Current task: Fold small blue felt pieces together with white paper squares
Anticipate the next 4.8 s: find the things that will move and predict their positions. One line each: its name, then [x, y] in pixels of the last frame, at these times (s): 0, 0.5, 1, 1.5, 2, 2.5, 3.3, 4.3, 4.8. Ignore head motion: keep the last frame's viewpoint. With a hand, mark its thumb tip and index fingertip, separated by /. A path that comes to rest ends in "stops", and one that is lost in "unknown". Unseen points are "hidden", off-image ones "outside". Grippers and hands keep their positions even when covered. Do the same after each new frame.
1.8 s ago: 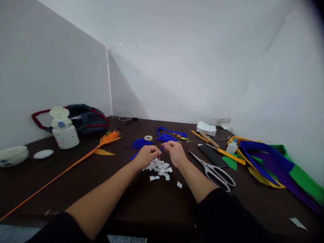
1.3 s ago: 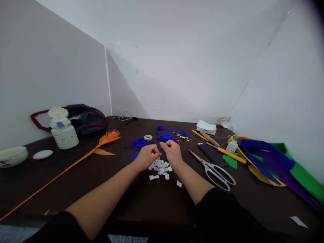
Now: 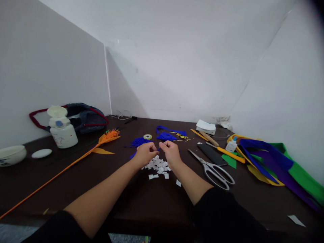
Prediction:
small blue felt piece: hidden [167, 144] [169, 145] [172, 145] [168, 148] [163, 150] [160, 150] stops
right hand: [161, 143]/[164, 149] [168, 137]/[162, 143] [162, 143]/[166, 148] [168, 144]/[163, 139] [165, 145]/[162, 145] [162, 149]/[160, 150] [162, 150]/[160, 152] [162, 144]/[164, 145] [162, 143]/[164, 147]

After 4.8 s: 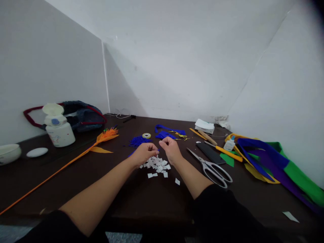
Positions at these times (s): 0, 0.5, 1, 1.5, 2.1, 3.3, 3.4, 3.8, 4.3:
left hand: [159, 153]/[157, 154] [159, 151]/[158, 154] [160, 152]/[157, 154] [158, 151]/[157, 153] [159, 151]/[157, 153] [157, 152]/[156, 153] [157, 152]/[156, 153] [157, 146]/[157, 147] [158, 150]/[157, 152]

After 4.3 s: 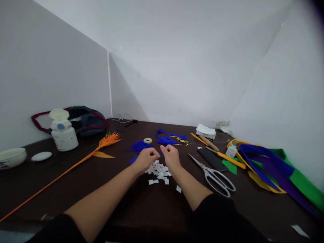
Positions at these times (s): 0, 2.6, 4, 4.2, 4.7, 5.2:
small blue felt piece: [134, 159] [144, 147] [153, 162] stops
left hand: [160, 156]/[159, 158] [146, 150]/[146, 146] [159, 156]/[159, 156] [160, 156]/[159, 156] [158, 157]/[158, 156] [158, 153]/[157, 155]
right hand: [163, 146]/[167, 153] [143, 186]/[135, 183] [162, 154]/[162, 154] [161, 155]/[161, 155] [164, 152]/[164, 152] [162, 153]/[161, 151]

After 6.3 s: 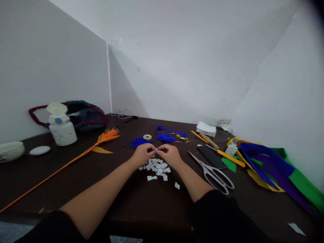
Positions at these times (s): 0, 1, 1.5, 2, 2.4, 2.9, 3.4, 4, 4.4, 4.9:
right hand: [159, 152]/[157, 150] [159, 150]/[159, 149] [158, 151]/[159, 151] [159, 149]/[158, 150] [159, 148]/[160, 149] [158, 150]/[157, 144] [158, 150]/[155, 144] [160, 150]/[158, 149] [159, 152]/[158, 152] [161, 149]/[161, 150]

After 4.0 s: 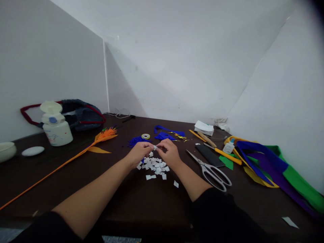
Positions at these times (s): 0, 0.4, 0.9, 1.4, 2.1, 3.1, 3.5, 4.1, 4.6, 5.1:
small blue felt piece: [143, 160] [143, 160] [144, 161] [144, 161] [143, 160] [142, 162] [143, 155] [144, 146] [147, 146] [151, 148]
left hand: [155, 147]/[154, 151] [155, 148]/[154, 151] [155, 147]/[153, 152] [156, 148]/[154, 152] [154, 147]/[153, 151] [155, 151]/[154, 154] [150, 140]/[149, 145] [141, 133]/[150, 137] [140, 134]/[150, 134] [152, 150]/[152, 151]
right hand: [159, 149]/[157, 148] [157, 151]/[157, 151] [160, 148]/[159, 149] [159, 149]/[159, 150] [155, 149]/[152, 147] [155, 153]/[154, 153] [158, 145]/[162, 152] [155, 148]/[158, 154] [148, 155]/[148, 158] [155, 154]/[155, 156]

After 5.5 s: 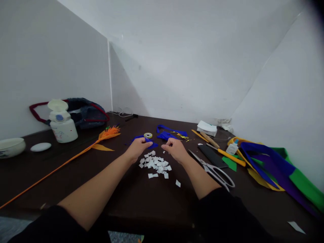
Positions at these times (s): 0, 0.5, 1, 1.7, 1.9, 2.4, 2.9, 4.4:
small blue felt piece: [151, 144] [153, 142] [155, 142] stops
right hand: [163, 146]/[167, 148] [158, 147]/[156, 147] [158, 146]/[158, 146] [159, 145]/[159, 143] stops

